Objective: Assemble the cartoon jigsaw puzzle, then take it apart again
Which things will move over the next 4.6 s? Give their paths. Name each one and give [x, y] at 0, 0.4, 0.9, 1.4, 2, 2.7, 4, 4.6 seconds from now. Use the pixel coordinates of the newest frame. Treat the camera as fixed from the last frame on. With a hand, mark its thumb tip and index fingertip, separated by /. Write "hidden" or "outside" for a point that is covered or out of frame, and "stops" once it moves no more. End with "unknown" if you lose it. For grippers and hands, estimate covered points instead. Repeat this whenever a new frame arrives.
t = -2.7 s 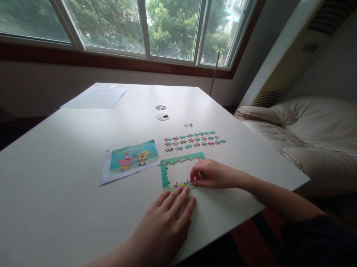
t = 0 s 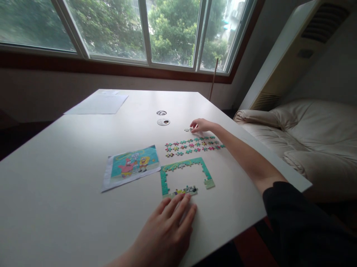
light green puzzle edge piece with dark marks: [192, 129] [192, 130] [200, 182] [197, 187] stops
pale green puzzle edge piece: [186, 130] [186, 130] [186, 130] [186, 130] [186, 130] [186, 130] [204, 185] [203, 185]
left hand: [189, 224]/[196, 208] [190, 224]/[196, 208] [190, 223]/[197, 208] [186, 223]/[197, 208] [192, 228]/[198, 208] [202, 229]/[207, 209] stops
right hand: [192, 133]/[191, 129] [192, 133]/[192, 129] [201, 187]/[200, 181] [198, 192]/[197, 186] [212, 182]/[201, 164] [190, 130]/[190, 129] [206, 187]/[205, 184] [204, 188]/[205, 185]

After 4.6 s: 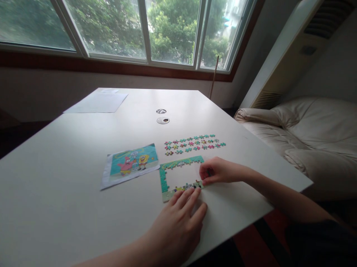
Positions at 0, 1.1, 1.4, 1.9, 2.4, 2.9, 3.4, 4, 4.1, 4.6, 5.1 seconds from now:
left hand: [199, 226]/[206, 208] [200, 225]/[205, 208] [191, 207]/[196, 190] [148, 188]/[147, 172] [144, 189]/[142, 172] [147, 190]/[146, 172] [148, 191]/[147, 172] [148, 191]/[147, 172] [150, 191]/[149, 172] [156, 196]/[161, 176] [156, 196]/[161, 176]
right hand: [203, 186]/[204, 183] [206, 183]/[207, 181] [212, 177]/[206, 166] [211, 184]/[199, 156] stops

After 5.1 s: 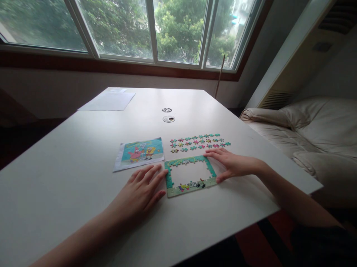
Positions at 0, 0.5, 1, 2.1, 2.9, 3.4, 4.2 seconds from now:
teal and white puzzle piece: [222, 139] [222, 139] hidden [223, 138] [213, 145] [185, 167] [187, 167]
left hand: [163, 189]/[167, 171] [163, 190]/[169, 176] [163, 193]/[171, 179] [163, 195]/[171, 183] stops
right hand: [217, 184]/[204, 156] [217, 183]/[204, 156] [222, 158]/[214, 147] [225, 139]/[222, 138] [212, 148]/[213, 146] [188, 168]/[187, 166] [188, 168]/[190, 167]

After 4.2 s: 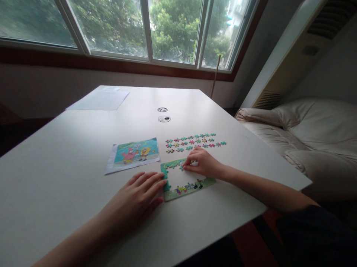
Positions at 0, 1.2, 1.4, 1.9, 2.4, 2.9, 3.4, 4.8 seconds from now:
left hand: [159, 195]/[168, 184] [160, 197]/[169, 188] [161, 197]/[169, 187] [165, 205]/[171, 198] [172, 215]/[176, 207] [175, 223]/[183, 211] stops
right hand: [184, 168]/[185, 168] [213, 186]/[200, 157] [213, 185]/[200, 157] [213, 186]/[200, 157] [213, 185]/[200, 157] [213, 185]/[200, 157] [213, 185]/[200, 157] [182, 152]/[182, 150]

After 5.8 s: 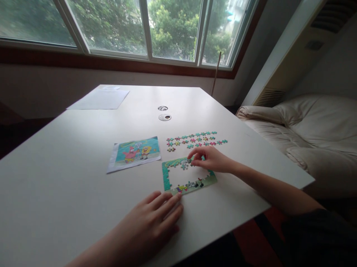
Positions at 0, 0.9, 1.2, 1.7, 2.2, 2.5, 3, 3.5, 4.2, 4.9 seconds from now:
left hand: [177, 221]/[184, 209] [159, 190]/[168, 179] [159, 190]/[168, 180] [159, 190]/[168, 180] [159, 191]/[169, 182] [159, 190]/[167, 179] [159, 186]/[166, 169] stops
right hand: [192, 163]/[188, 160] [191, 164]/[188, 162] [191, 167]/[188, 164] [193, 165]/[189, 160] [216, 184]/[200, 153] [215, 185]/[200, 154] [215, 184]/[199, 154] [215, 184]/[199, 154] [216, 184]/[199, 154] [227, 147]/[221, 141]

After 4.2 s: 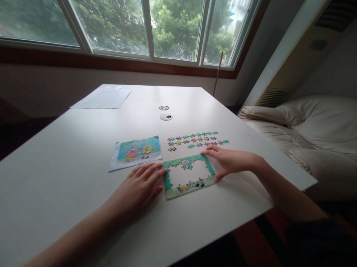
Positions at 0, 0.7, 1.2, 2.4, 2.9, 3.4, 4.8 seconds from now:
pink and teal puzzle piece: [220, 143] [220, 143] [221, 142] [187, 164] [172, 176] [170, 173] [172, 177]
left hand: [160, 186]/[167, 172] [159, 187]/[166, 171] [159, 186]/[166, 171] [165, 177]/[170, 174] [170, 175]/[169, 180] [169, 172]/[168, 177] [161, 183]/[173, 178]
right hand: [216, 185]/[200, 154] [228, 147]/[222, 141] [223, 146]/[220, 142] [188, 167]/[189, 161] [176, 177]/[178, 171] [176, 173]/[177, 172] [177, 176]/[177, 175]

